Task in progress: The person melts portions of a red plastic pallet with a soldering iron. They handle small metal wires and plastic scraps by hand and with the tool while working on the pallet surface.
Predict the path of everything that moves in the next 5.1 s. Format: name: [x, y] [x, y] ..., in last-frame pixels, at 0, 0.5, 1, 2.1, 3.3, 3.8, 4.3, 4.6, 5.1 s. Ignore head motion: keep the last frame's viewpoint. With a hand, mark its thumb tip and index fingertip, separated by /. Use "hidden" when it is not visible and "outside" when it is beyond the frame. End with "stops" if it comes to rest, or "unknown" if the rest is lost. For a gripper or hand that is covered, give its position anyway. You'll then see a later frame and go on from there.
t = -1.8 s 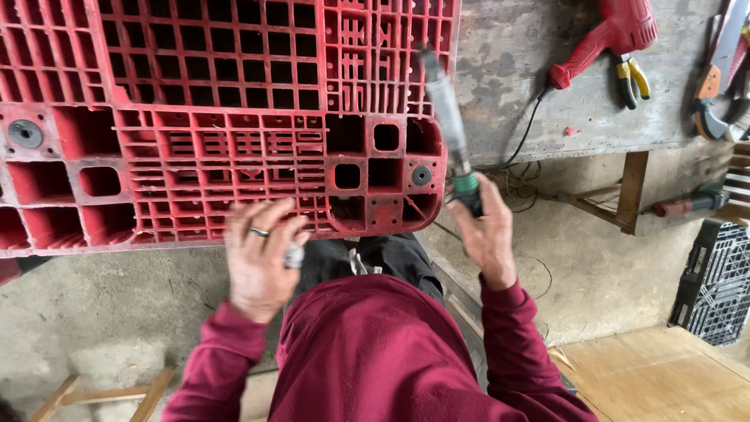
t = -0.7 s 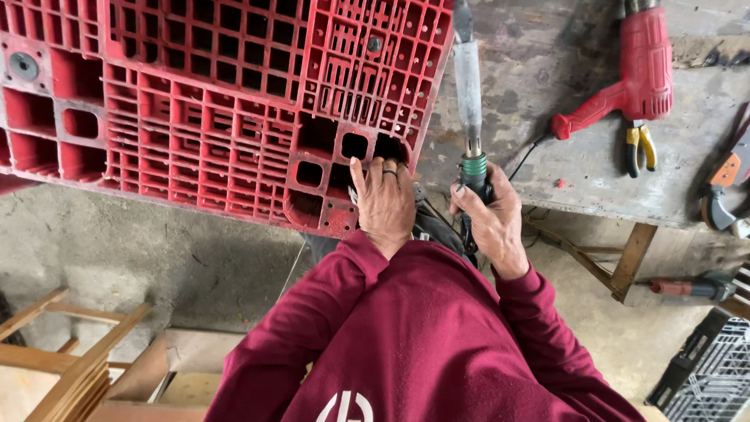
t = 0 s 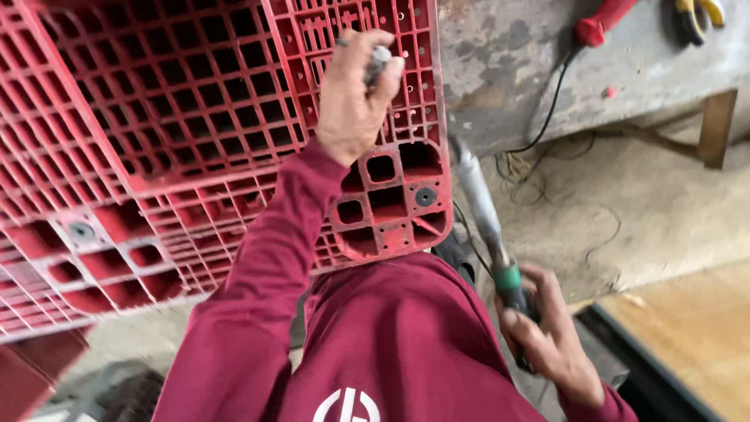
soldering iron with green handle: [498, 252] [461, 207] [451, 198] [440, 197] [432, 194] [427, 195] [425, 196] [424, 194] [422, 201]
small crumpled gray rag: [376, 63] [425, 62] [421, 66] [430, 78] [427, 79] [421, 77] [417, 81] stops
left hand: [404, 47]/[391, 39] [438, 66]/[433, 39] [438, 70]/[435, 40] [434, 83]/[448, 54] [429, 87]/[442, 57] [424, 87]/[437, 58] [420, 90]/[432, 62] [421, 89]/[432, 61] [414, 91]/[424, 64]
right hand: [504, 314]/[510, 268] [462, 269]/[480, 215] [462, 244]/[461, 217] [439, 239]/[424, 229] [419, 241]/[423, 244] [417, 239]/[420, 241] [417, 237]/[419, 240] [416, 236]/[419, 236] [425, 247]/[411, 235]

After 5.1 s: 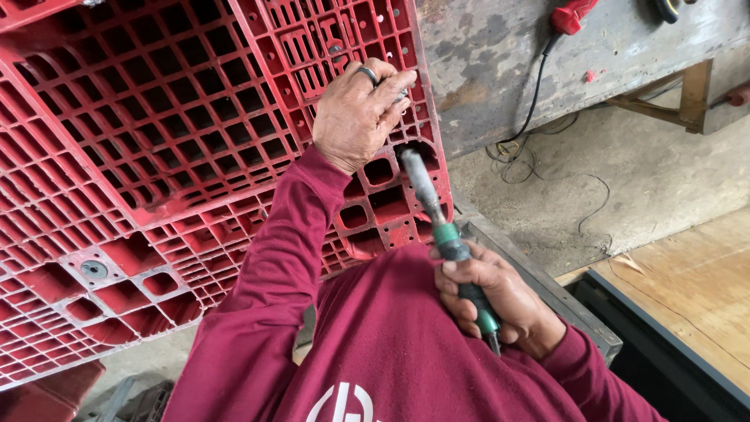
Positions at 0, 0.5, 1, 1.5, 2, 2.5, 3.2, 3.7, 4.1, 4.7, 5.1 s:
soldering iron with green handle: [438, 218] [446, 199] [443, 201] [436, 201] [440, 201] [436, 203] [436, 203] [436, 208] [436, 210] [429, 208] [441, 201]
small crumpled gray rag: [402, 95] [405, 122] stops
left hand: [407, 104]/[410, 76] [394, 135]/[411, 107] [393, 134]/[409, 106] [391, 132]/[408, 104] [392, 136]/[409, 106] [393, 134]/[411, 107] stops
right hand: [451, 266]/[436, 254] [458, 244]/[442, 234] [453, 244]/[439, 236] [443, 249]/[432, 239] [448, 250]/[436, 239] [440, 252]/[430, 241] [437, 251]/[427, 239] [434, 256]/[425, 241] [432, 260]/[424, 244] [421, 260]/[426, 251] [442, 239]/[427, 238]

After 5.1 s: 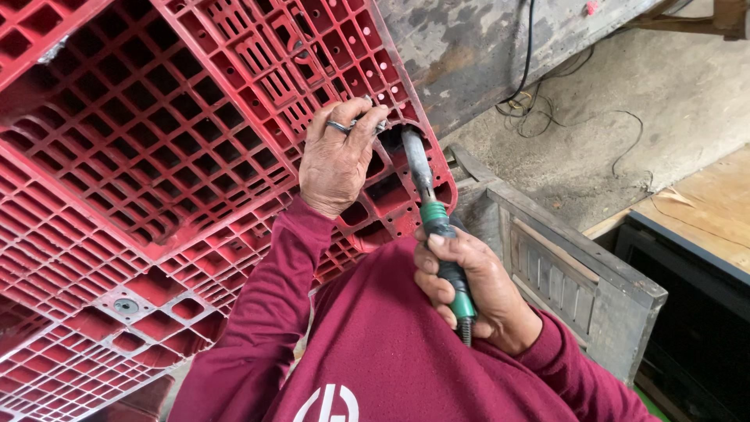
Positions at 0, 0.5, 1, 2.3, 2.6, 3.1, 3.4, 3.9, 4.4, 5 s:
soldering iron with green handle: [429, 198] [422, 199] [421, 200] [412, 203] [414, 200] [415, 205] [414, 206] [420, 200] [413, 196] [417, 205]
right hand: [436, 236]/[422, 237] [425, 238]/[418, 243] [421, 241]/[414, 243] [408, 247]/[412, 256] [410, 239]/[411, 254] [411, 250]/[414, 260] [410, 250]/[412, 262] [431, 232]/[411, 234] [420, 227]/[403, 229] [412, 255]/[420, 247]

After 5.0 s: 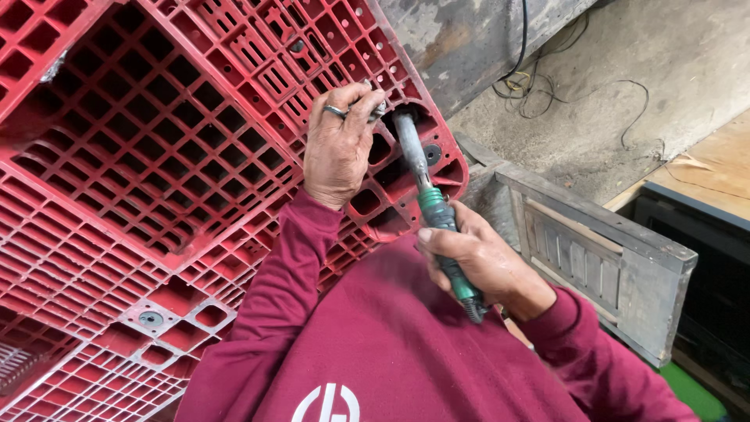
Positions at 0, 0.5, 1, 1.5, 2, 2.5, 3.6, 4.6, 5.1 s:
soldering iron with green handle: [425, 185] [441, 176] [439, 170] [436, 170] [430, 176] [427, 176] [422, 178] [418, 171] [418, 169]
right hand: [423, 235]/[431, 227] [458, 215]/[448, 219] [464, 206]/[461, 222] [461, 210]/[438, 210] [450, 216]/[430, 214] [459, 210]/[427, 210] [436, 211]/[415, 215] [427, 210]/[422, 229] [434, 199]/[410, 203]

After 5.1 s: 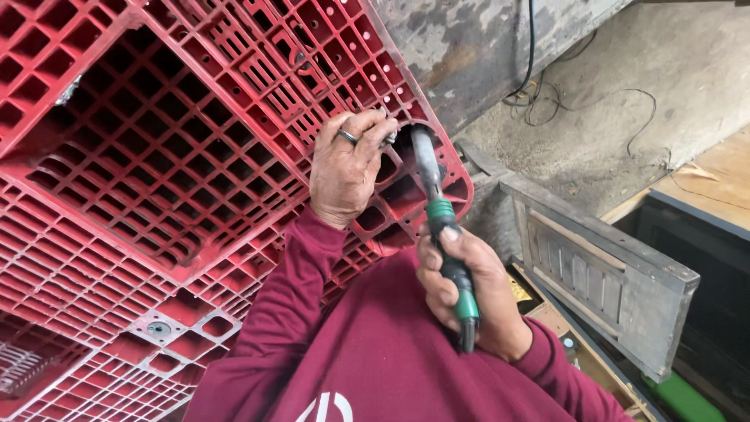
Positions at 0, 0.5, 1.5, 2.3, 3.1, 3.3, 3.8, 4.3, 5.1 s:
soldering iron with green handle: [436, 197] [504, 257] [583, 23] [557, 1] [493, 115] [508, 133] [555, 167] [556, 169] [539, 184]
red plastic pallet: [164, 164] [164, 164] [299, 238] [277, 237] [380, 178] [384, 198] [366, 204] stops
small crumpled gray rag: [389, 138] [389, 129] hidden hidden hidden hidden [439, 248] [446, 240] [464, 246]
left hand: [379, 152]/[394, 123] [386, 145]/[391, 115] [479, 87]/[448, 88] [489, 171]/[467, 163] [432, 297]/[402, 302] [425, 298]/[405, 313] [404, 249]/[416, 241] [417, 239]/[432, 229] [434, 238]/[451, 227]
right hand: [451, 228]/[425, 229] [513, 337]/[493, 296] [602, 102]/[590, 77] [564, 82]/[568, 65] [528, 152]/[525, 133] [554, 166]/[542, 137] [600, 186]/[574, 161] [604, 183]/[585, 157] [588, 200]/[567, 168]

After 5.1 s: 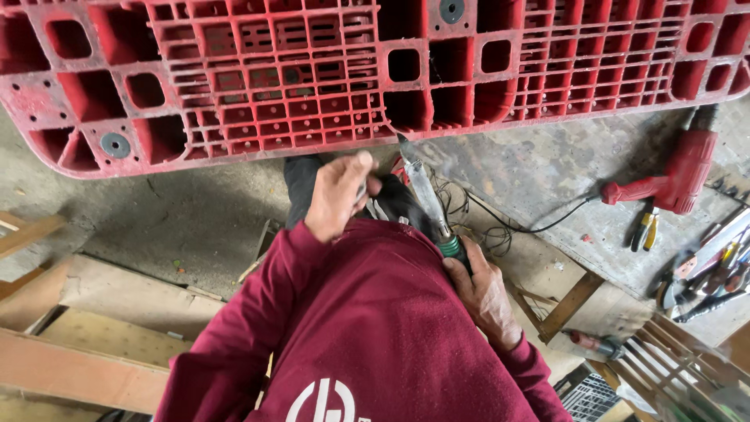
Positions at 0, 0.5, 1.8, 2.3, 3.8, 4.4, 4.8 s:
soldering iron with green handle: [439, 223] [439, 223] [441, 224] [442, 222] [458, 221] [450, 226] [444, 230]
small crumpled gray rag: [361, 190] [390, 95] [394, 95] [395, 94] [399, 181] [391, 169] [373, 172]
left hand: [360, 158]/[372, 171] [386, 112]/[396, 86] [393, 107]/[398, 77] [391, 105]/[400, 78] [393, 172]/[399, 135] [383, 157]/[385, 141] [379, 174]/[384, 155]
right hand: [448, 259]/[457, 235] [446, 253]/[456, 231] [449, 251]/[454, 238] [449, 249]/[455, 236] [463, 255]/[463, 240] [456, 259]/[462, 245] [451, 261]/[458, 245]

